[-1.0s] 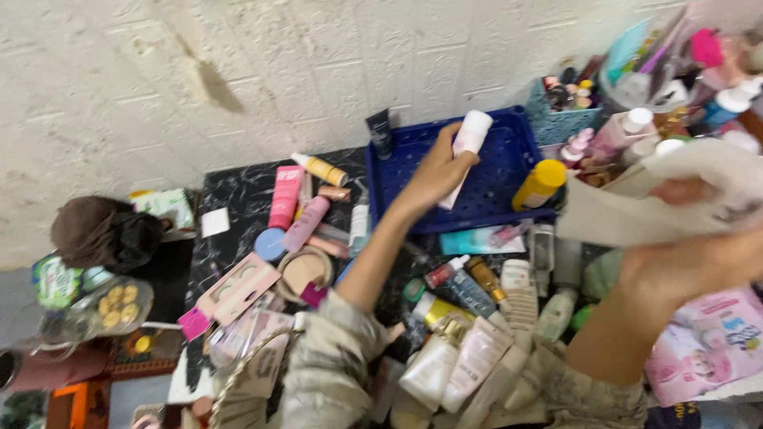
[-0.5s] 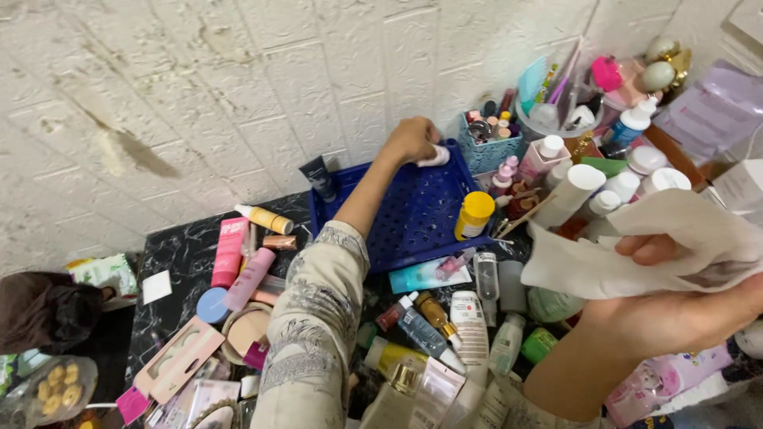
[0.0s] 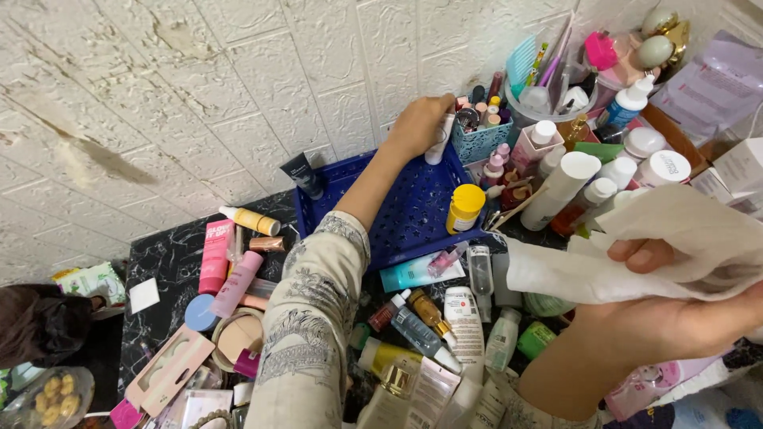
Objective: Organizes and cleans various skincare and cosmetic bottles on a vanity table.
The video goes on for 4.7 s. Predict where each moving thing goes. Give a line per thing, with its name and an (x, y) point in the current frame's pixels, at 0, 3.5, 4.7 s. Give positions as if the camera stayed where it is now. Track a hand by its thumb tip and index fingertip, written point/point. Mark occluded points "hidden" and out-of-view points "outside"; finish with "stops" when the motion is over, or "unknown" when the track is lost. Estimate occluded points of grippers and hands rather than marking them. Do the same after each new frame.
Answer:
pale pink cream tube: (432, 393) (450, 399) (340, 311)
white wet wipe: (650, 244) (558, 221) (323, 242)
left hand: (440, 120)/(449, 107) outside/(451, 366) (299, 258)/(322, 218)
right hand: outside/(669, 263) (638, 211)/(616, 194) (294, 315)/(281, 259)

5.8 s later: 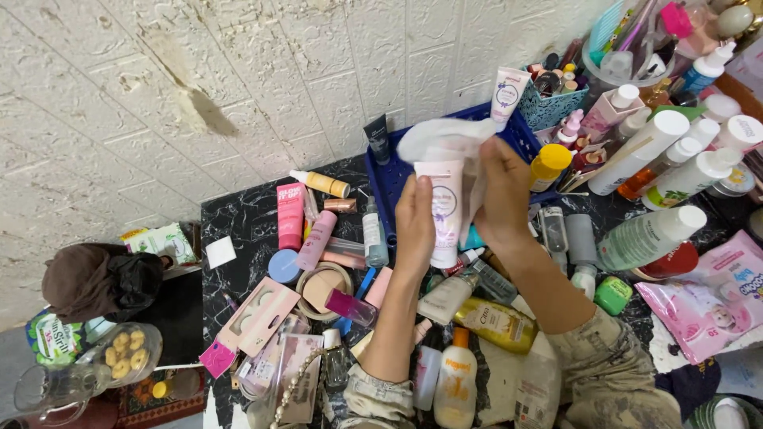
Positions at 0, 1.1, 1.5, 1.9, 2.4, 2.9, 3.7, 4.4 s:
pale pink cream tube: (442, 211) (445, 224) (426, 154) (472, 121) (487, 99) (480, 103) stops
white wet wipe: (451, 143) (437, 204) (492, 196) (702, 192) (755, 191) (761, 191) outside hidden
small white roll-on bottle: hidden hidden hidden (597, 337) (597, 337) (597, 337) (597, 337) (577, 333)
left hand: (422, 179)/(443, 184) (434, 211)/(414, 209) (427, 152)/(414, 140) (472, 116)/(467, 103) (488, 93)/(481, 80) (482, 90)/(471, 75) (544, 418)/(572, 384) (533, 346)/(548, 300)
right hand: (488, 142)/(471, 149) (445, 219)/(429, 216) (501, 194)/(492, 196) (714, 200)/(717, 192) outside outside outside (580, 358)/(569, 318)

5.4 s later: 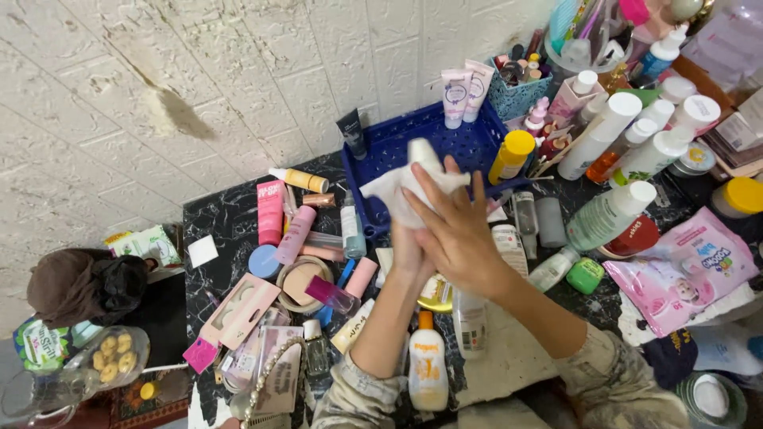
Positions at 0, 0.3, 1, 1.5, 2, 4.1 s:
white wet wipe: (408, 191) (397, 129) (466, 143) (416, 181) (435, 128) hidden
small white roll-on bottle: (422, 157) (421, 164) (419, 181) (368, 169) (419, 213) (486, 158)
left hand: (396, 189)/(430, 165) (397, 193)/(422, 163) (405, 175)/(440, 177) (363, 175)/(359, 149) (421, 185)/(425, 163) (483, 175)/(475, 151)
right hand: (420, 226)/(414, 185) (414, 163)/(414, 145) (484, 121)/(467, 134) (414, 205)/(410, 176) (426, 173)/(426, 161) unknown

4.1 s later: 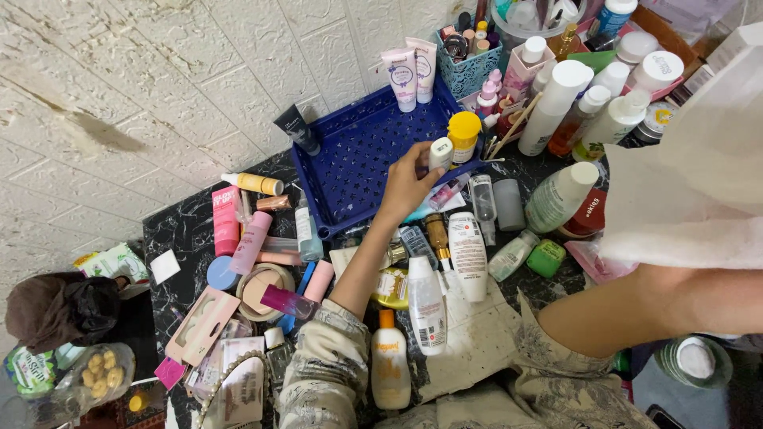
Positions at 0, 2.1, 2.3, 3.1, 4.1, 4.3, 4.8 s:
left hand: (443, 170)/(432, 145) (438, 159)/(432, 143) (448, 163)/(437, 142) (450, 172)/(440, 152) (448, 170)/(445, 124) (458, 175)/(442, 117) (517, 215)/(521, 182)

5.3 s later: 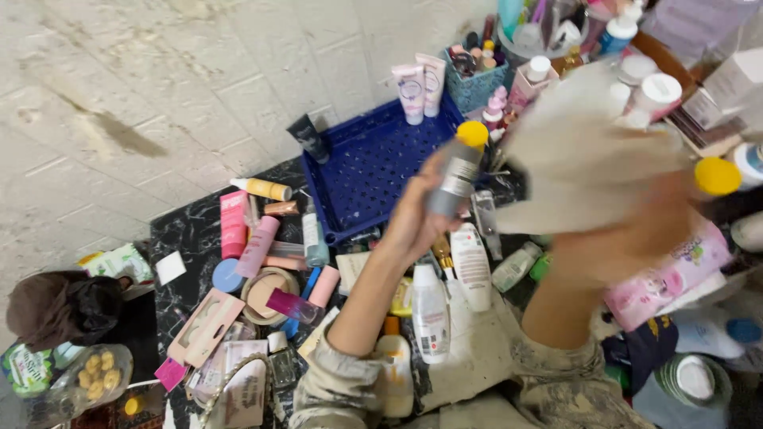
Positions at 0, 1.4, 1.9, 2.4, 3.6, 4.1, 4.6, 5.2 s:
white wet wipe: (584, 155) (321, 145) (342, 173) (295, 180) (518, 185) (601, 192) (597, 187) (573, 170)
gray cylindrical bottle: (453, 181) hidden hidden hidden (361, 184) (417, 178) (411, 184) (411, 184)
left hand: (437, 178)/(457, 145) (327, 186)/(344, 162) (355, 195)/(351, 179) (296, 193)/(323, 172) (378, 197)/(345, 159) (430, 194)/(414, 165) (439, 272)/(469, 261) (466, 283)/(491, 263)
right hand: (500, 193)/(536, 159) (324, 203)/(312, 160) (355, 177)/(359, 175) (304, 233)/(294, 202) (571, 160)/(554, 181) (641, 177)/(625, 167) (624, 168)/(617, 152) (611, 165)/(624, 140)

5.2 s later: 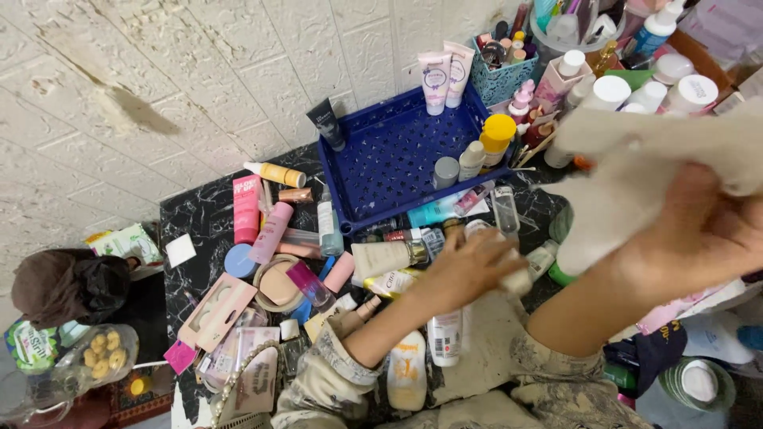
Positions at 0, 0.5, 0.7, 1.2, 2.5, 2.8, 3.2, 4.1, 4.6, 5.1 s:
white wet wipe: (644, 167) (382, 215) (311, 203) (306, 163) (315, 159) (385, 81) (397, 111) (606, 113) (529, 207) hidden
white lotion bottle with red logo: (501, 260) (360, 188) (310, 169) (316, 175) (346, 123) (404, 187) (391, 189) (392, 94) (419, 76) (428, 81)
left hand: (494, 278)/(523, 259) (310, 170)/(350, 133) (276, 170)/(310, 132) (290, 172)/(318, 138) (318, 146)/(349, 126) (382, 162)/(403, 143) (390, 170)/(407, 160) (407, 101)/(377, 75) (434, 79)/(404, 56) (465, 125)/(459, 115)
right hand: (691, 163)/(708, 138) (388, 210)/(380, 197) (320, 251)/(310, 224) (308, 242)/(304, 182) (324, 204)/(310, 164) (376, 130)/(377, 80) (384, 131)/(399, 128) (647, 121)/(614, 126) (520, 255)/(512, 240) (522, 416)/(513, 390)

